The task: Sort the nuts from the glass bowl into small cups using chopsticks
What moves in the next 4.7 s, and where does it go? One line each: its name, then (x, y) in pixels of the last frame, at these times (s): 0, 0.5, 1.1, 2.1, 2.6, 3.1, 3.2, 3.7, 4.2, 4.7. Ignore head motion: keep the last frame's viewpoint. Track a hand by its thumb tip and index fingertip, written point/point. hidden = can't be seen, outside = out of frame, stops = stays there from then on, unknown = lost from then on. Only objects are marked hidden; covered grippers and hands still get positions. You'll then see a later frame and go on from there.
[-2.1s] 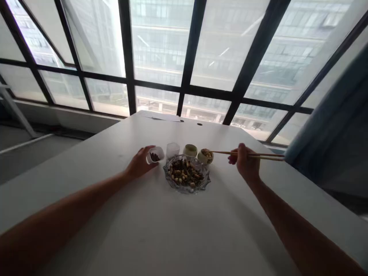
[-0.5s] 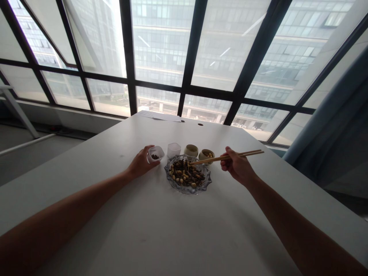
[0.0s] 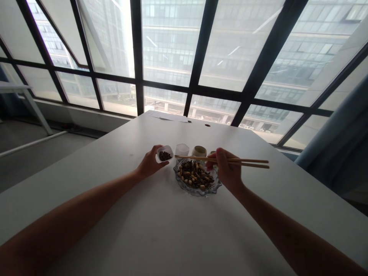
wooden chopsticks: (222, 160) (226, 160) (218, 167) (231, 164) (236, 187) (235, 188) (236, 182) (225, 155) (224, 161) (227, 164)
left hand: (168, 162)/(162, 148) (167, 162)/(164, 148) (166, 160)/(161, 146) (170, 154)/(166, 141) (184, 153)/(182, 139) (179, 152)/(186, 138) (180, 153)/(187, 138) (182, 155)/(186, 140) (176, 149)/(173, 140) (165, 157)/(154, 144)
right hand: (217, 149)/(208, 158) (216, 148)/(211, 159) (206, 161)/(205, 169) (229, 152)/(223, 162) (225, 180)/(220, 182) (224, 179)/(220, 183) (227, 172)/(221, 177) (217, 145)/(211, 153) (218, 151)/(213, 161) (221, 153)/(214, 163)

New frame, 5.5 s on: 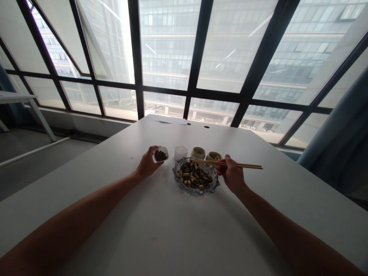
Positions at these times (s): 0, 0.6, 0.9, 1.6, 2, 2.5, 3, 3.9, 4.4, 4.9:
wooden chopsticks: (227, 164) (225, 181) (209, 159) (223, 168) (226, 167) (227, 165) (242, 162) (268, 156) (268, 153) (238, 162)
clear plastic cup with dark seeds: (161, 155) (162, 155) (161, 155) (161, 156) (163, 156) (162, 156) (162, 156) (168, 159) stops
left hand: (163, 161)/(159, 148) (164, 163)/(160, 149) (165, 163)/(161, 150) (165, 163)/(162, 150) (165, 163)/(161, 150) (165, 163)/(161, 149) (165, 160)/(156, 146) (216, 167)/(224, 149) (219, 164)/(219, 146) (178, 145)/(175, 139)
right hand: (227, 151)/(220, 161) (212, 172)/(211, 175) (205, 148)/(198, 159) (214, 159)/(212, 171) (221, 154)/(217, 167) (226, 152)/(224, 163) (236, 149)/(228, 160) (261, 143)/(251, 155) (264, 141)/(252, 153) (228, 153)/(224, 163)

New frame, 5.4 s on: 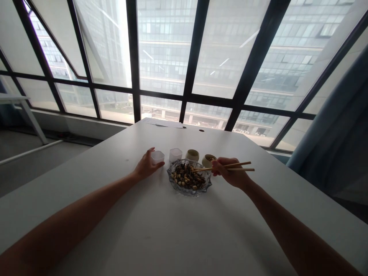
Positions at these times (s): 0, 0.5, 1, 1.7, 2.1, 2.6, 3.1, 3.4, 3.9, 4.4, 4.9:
wooden chopsticks: (224, 168) (225, 166) (225, 169) (222, 168) (222, 167) (224, 169) (225, 158) (222, 158) (218, 173) (245, 154) (240, 155)
right hand: (211, 162)/(214, 172) (214, 158)/(216, 169) (210, 163)/(216, 174) (219, 161)/(210, 146) (219, 164)/(221, 137) (214, 166)/(219, 176) (226, 146)/(223, 156) (224, 144)/(222, 156) (208, 172)/(206, 176) (235, 142)/(234, 153) (237, 141)/(233, 154)

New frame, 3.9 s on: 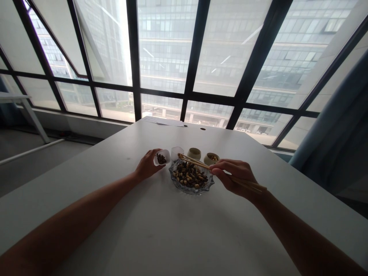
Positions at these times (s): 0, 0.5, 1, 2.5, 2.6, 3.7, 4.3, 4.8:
wooden chopsticks: (222, 172) (249, 153) (244, 154) (228, 159) (228, 159) (240, 152) (227, 158) (220, 165)
clear plastic cup with dark seeds: (162, 158) (162, 158) (162, 158) (156, 156) (156, 156) (154, 152) stops
left hand: (164, 164)/(162, 151) (164, 165)/(162, 152) (163, 165)/(161, 152) (160, 161)/(152, 149) (161, 159)/(152, 146) (180, 154)/(181, 138) (184, 154)/(181, 138) (173, 153)/(168, 143)
right hand: (211, 172)/(208, 175) (239, 141)/(237, 152) (241, 140)/(236, 153) (227, 145)/(228, 158) (228, 146)/(227, 158) (244, 141)/(235, 151) (231, 148)/(221, 158) (216, 157)/(214, 167)

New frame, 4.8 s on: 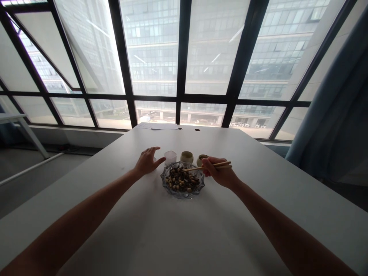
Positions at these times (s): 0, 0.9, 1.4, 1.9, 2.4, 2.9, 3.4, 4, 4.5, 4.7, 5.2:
wooden chopsticks: (208, 167) (204, 173) (204, 174) (204, 174) (206, 176) (209, 170) (178, 161) (194, 157) (195, 166) stops
clear plastic cup with dark seeds: (148, 160) (151, 162) (151, 163) (152, 164) stops
left hand: (165, 158)/(160, 149) (152, 169)/(151, 156) (153, 169)/(151, 156) (154, 170)/(152, 157) (155, 171)/(151, 158) stops
right hand: (202, 160)/(203, 169) (208, 163)/(204, 173) (208, 166)/(202, 175) (207, 164)/(202, 173) (209, 169)/(203, 176) (215, 161)/(208, 171) (177, 153)/(174, 164) (193, 146)/(190, 160) (189, 158)/(193, 171) (188, 159)/(192, 170) (188, 155)/(190, 168)

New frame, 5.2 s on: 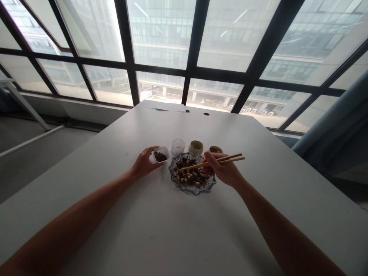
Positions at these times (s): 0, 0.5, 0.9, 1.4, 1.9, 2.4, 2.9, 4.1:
wooden chopsticks: (212, 163) (220, 159) (227, 157) (239, 152) (243, 159) (241, 153) (242, 157) (258, 150)
clear plastic cup with dark seeds: (160, 155) (159, 155) (159, 155) (159, 154) (159, 154) (157, 152) hidden (154, 148)
left hand: (163, 163)/(159, 148) (162, 162)/(159, 148) (162, 162)/(158, 147) (162, 161)/(157, 146) (163, 161)/(157, 146) (160, 159)/(153, 144) (183, 146)/(178, 130) (197, 153)/(202, 136)
right hand: (204, 152)/(202, 164) (216, 144)/(213, 158) (221, 141)/(218, 157) (234, 136)/(228, 151) (242, 146)/(228, 155) (235, 140)/(227, 152) (236, 144)/(228, 159) (258, 135)/(245, 149)

